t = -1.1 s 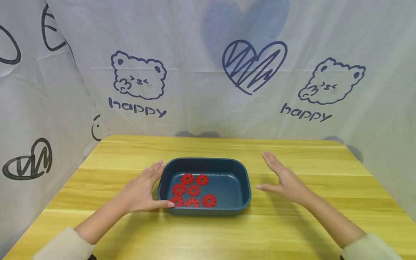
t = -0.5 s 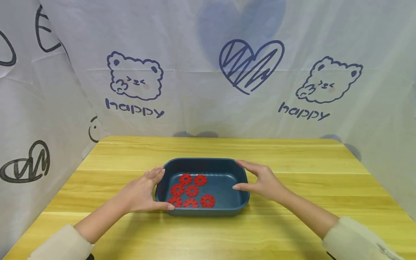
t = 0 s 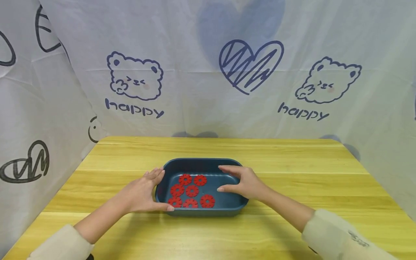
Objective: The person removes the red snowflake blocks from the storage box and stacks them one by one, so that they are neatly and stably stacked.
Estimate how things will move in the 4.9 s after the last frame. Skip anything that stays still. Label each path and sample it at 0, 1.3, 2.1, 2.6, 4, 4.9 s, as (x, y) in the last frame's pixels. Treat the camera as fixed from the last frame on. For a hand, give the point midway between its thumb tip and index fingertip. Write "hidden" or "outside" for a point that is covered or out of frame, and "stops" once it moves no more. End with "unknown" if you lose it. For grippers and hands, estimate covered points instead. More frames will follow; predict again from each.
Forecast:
red snowflake block: (207, 201) (207, 201) (207, 201) (208, 201) (208, 196) (209, 191)
right hand: (217, 175) (209, 194) (212, 195) (211, 195) (210, 191) (211, 189)

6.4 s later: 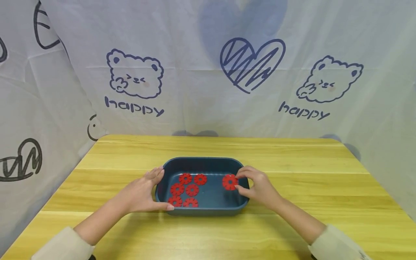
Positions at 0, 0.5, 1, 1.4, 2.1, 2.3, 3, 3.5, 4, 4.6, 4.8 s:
red snowflake block: (230, 182) (242, 179) (253, 176) (261, 178) (265, 186) (267, 189) stops
right hand: (233, 181) (244, 178) (254, 177) (262, 179) (266, 186) (267, 187) (268, 191) (267, 191) (268, 183) (252, 170) (246, 168)

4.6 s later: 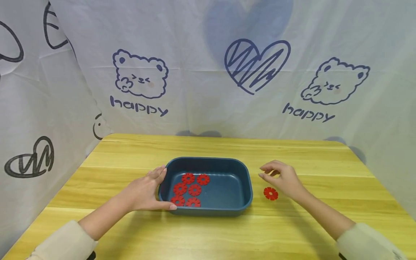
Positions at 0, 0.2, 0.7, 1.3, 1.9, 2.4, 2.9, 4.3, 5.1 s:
red snowflake block: (203, 180) (203, 180) (203, 180) (203, 180) (203, 180) (203, 180) (203, 179) (207, 183) (211, 184)
right hand: (256, 171) (249, 169) (232, 166) (218, 167) (209, 167) (206, 172) (206, 179) (210, 183) (213, 180)

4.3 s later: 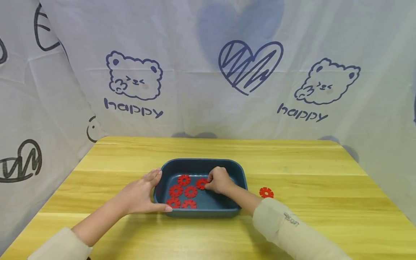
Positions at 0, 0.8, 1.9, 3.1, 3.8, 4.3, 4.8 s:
red snowflake block: (202, 184) (206, 184) (211, 181) (232, 175) (247, 177) (258, 180) (265, 184)
right hand: (206, 184) (209, 181) (213, 179) (235, 176) (249, 179) (260, 182) (265, 186)

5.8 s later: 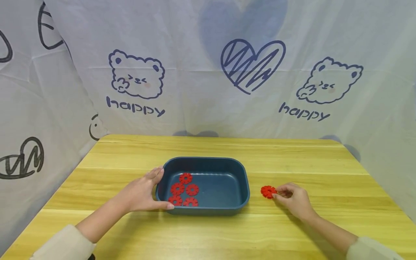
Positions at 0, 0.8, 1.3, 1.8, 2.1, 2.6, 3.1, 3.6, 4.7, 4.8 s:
right hand: (270, 191) (269, 191) (269, 191) (269, 191) (269, 191) (272, 171) (259, 162) (244, 159) (213, 162) (211, 162)

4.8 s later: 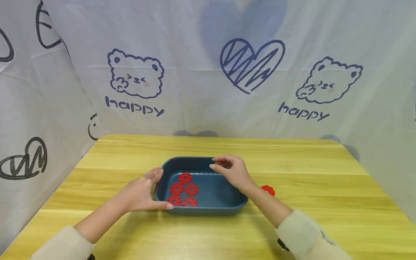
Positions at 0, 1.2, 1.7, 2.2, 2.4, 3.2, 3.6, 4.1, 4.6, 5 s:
red snowflake block: (191, 190) (191, 190) (191, 190) (192, 190) (192, 191) (192, 192) (194, 192) (199, 191) (205, 187) (205, 185)
right hand: (211, 162) (196, 184) (196, 186) (196, 186) (196, 187) (196, 189) (197, 189) (202, 187) (207, 183) (207, 182)

